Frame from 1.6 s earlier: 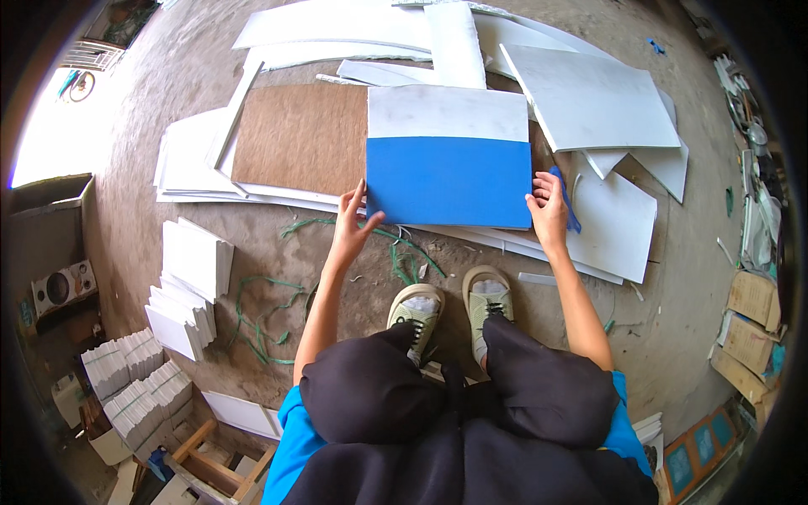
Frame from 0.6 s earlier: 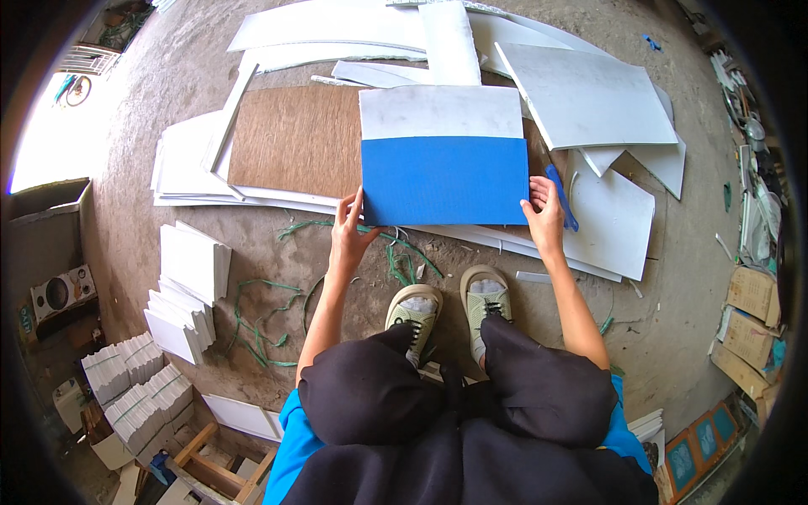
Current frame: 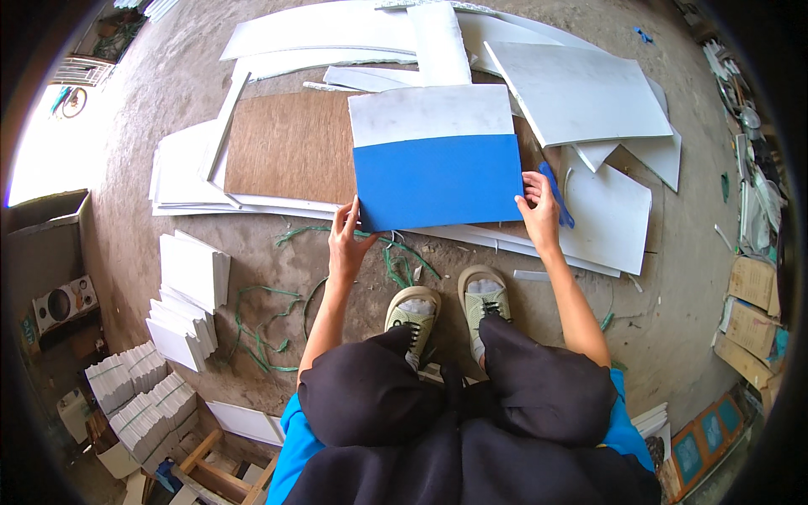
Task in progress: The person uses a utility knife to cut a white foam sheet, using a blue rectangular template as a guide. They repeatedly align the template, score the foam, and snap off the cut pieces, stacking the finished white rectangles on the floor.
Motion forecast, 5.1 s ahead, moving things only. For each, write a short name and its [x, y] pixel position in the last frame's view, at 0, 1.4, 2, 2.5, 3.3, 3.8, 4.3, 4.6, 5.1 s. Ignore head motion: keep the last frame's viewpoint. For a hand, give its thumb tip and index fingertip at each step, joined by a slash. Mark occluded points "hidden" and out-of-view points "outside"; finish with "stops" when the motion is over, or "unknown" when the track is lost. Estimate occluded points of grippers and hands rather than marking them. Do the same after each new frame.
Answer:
blue rectangular template: [438, 182] [439, 180] [441, 180] [448, 176] [425, 181] [413, 173] [413, 173] [420, 170] [419, 169]
white foam sheet: [434, 131] [435, 131] [434, 131] [435, 132] [456, 138] [475, 161] [471, 155] stops
blue utility knife: [557, 193] [557, 193] [557, 193] [557, 193] [551, 184] [548, 179] [568, 200] [530, 173] [495, 168]
right hand: [519, 198]/[527, 175] [516, 196]/[523, 173] [514, 178]/[533, 158] [522, 180]/[537, 156] [511, 151]/[519, 125] [541, 193]/[558, 174] [562, 200]/[558, 190] [535, 160]/[518, 166] [492, 155]/[485, 169]

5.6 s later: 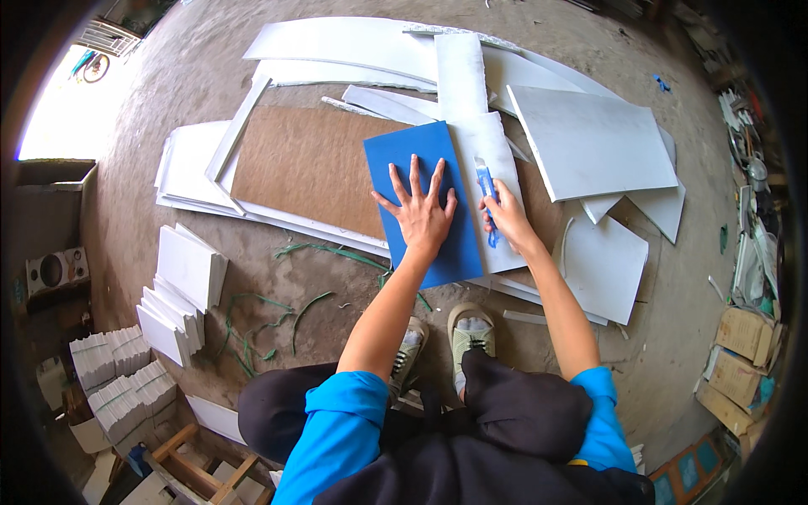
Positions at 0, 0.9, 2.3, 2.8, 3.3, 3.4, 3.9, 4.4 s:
white foam sheet: [471, 191] [485, 209] stops
blue utility knife: [487, 199] [470, 179] [459, 151] [467, 163] [500, 297] [506, 281] [462, 157] [471, 171]
right hand: [483, 195]/[481, 187] [459, 170]/[465, 168] [450, 138]/[458, 140] [454, 152]/[457, 156] [487, 275]/[493, 275] [491, 258]/[497, 259] [451, 146]/[459, 141] [455, 160]/[460, 172]

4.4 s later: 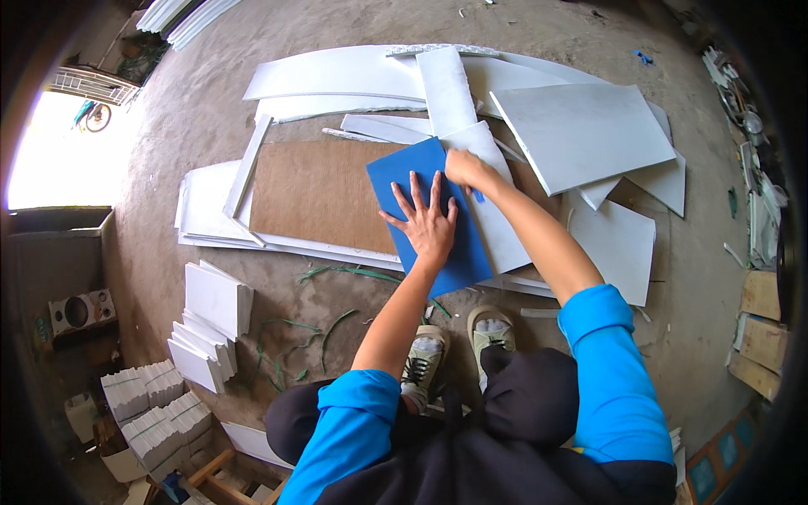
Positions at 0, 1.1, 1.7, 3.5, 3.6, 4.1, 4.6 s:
blue rectangular template: hidden [426, 218] [419, 195] [426, 229] stops
blue utility knife: [467, 179] [502, 284] [495, 254] [450, 166] [448, 166] [460, 192] [467, 176]
right hand: [452, 171]/[459, 181] [491, 268]/[491, 264] [483, 233]/[487, 234] [440, 160]/[449, 158] [439, 159]/[448, 158] [445, 171]/[451, 175] [462, 169]/[469, 171]

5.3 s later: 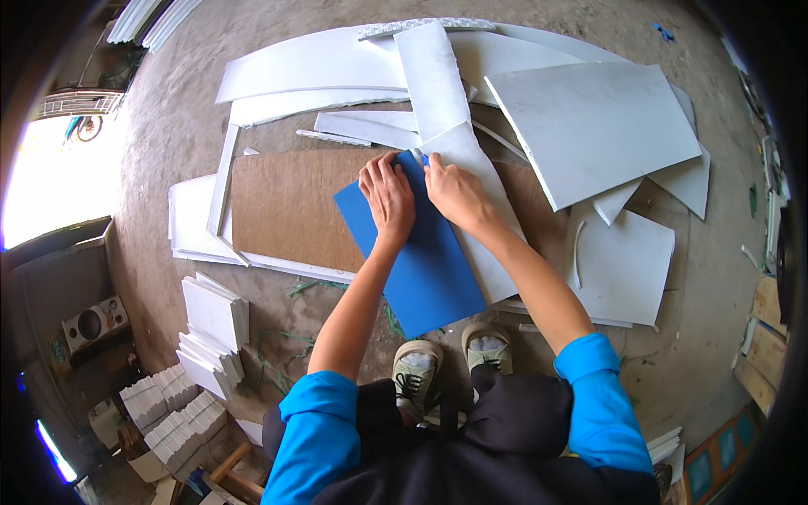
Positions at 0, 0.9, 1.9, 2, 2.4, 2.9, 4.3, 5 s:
blue rectangular template: [412, 245] [413, 245] [413, 246] [406, 248] [356, 250] stops
blue utility knife: [439, 178] [441, 191] [482, 216] [485, 211] [471, 201] [440, 176] [449, 188] [476, 232]
left hand: [399, 168]/[393, 155] [400, 166]/[392, 155] [430, 176]/[393, 153] [425, 185]/[393, 154] [387, 181]/[380, 151] [410, 177]/[409, 151] [417, 170]/[415, 143] [419, 167]/[414, 143]
right hand: [428, 170]/[439, 169] [418, 170]/[428, 177] [477, 215]/[487, 212] [478, 207]/[486, 205] [462, 198]/[473, 193] [430, 170]/[440, 164] [438, 175]/[444, 169] [463, 216]/[468, 209]

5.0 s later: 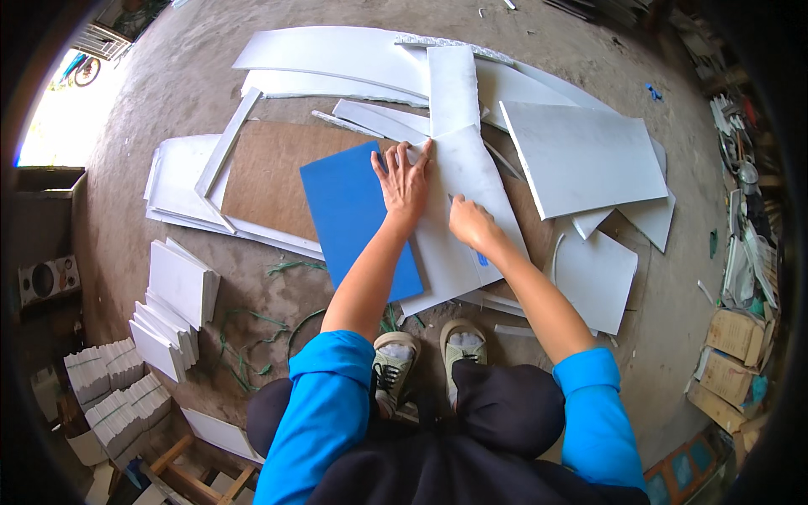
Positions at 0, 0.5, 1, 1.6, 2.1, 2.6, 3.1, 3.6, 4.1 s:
white foam sheet: [442, 223] [447, 212] [447, 206] [447, 206] [447, 206] [447, 206] [434, 209] [447, 210] [459, 168]
blue utility knife: [468, 232] [471, 242] [470, 229] [489, 262] [497, 285] [501, 297] [510, 235] [496, 189] [571, 163]
left hand: [429, 165]/[430, 143] [437, 197]/[438, 168] [443, 198]/[441, 169] [438, 196]/[440, 168] [440, 195]/[440, 168] [439, 196]/[440, 168] [422, 164]/[393, 137] [436, 164]/[405, 136] [504, 143]/[459, 94]
right hand: [460, 216]/[464, 211] [463, 227]/[466, 222] [462, 218]/[465, 212] [481, 251]/[484, 246] [495, 279]/[496, 274] [495, 289]/[497, 284] [500, 229]/[507, 226] [488, 188]/[486, 171] [567, 169]/[571, 142]

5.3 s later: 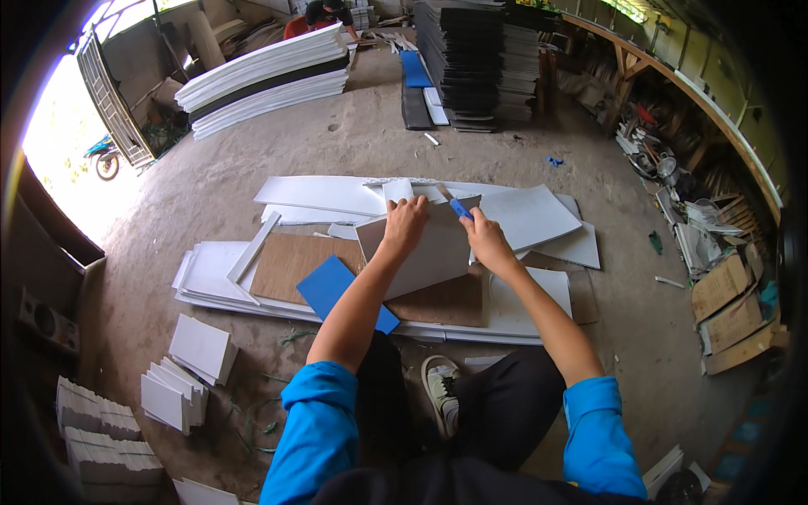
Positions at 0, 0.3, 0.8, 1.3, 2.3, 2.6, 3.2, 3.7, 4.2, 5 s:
blue utility knife: [462, 212] [455, 223] [451, 222] [446, 230] [449, 239] [451, 242] [458, 249] [461, 259] [459, 267] [462, 269]
right hand: [464, 219]/[469, 222] [457, 230]/[464, 230] [452, 228]/[460, 231] [444, 239]/[456, 229] [442, 235]/[451, 233] [441, 227]/[449, 224] [439, 229]/[450, 228] [447, 234]/[449, 234] [437, 240]/[442, 234] [439, 237]/[441, 236]

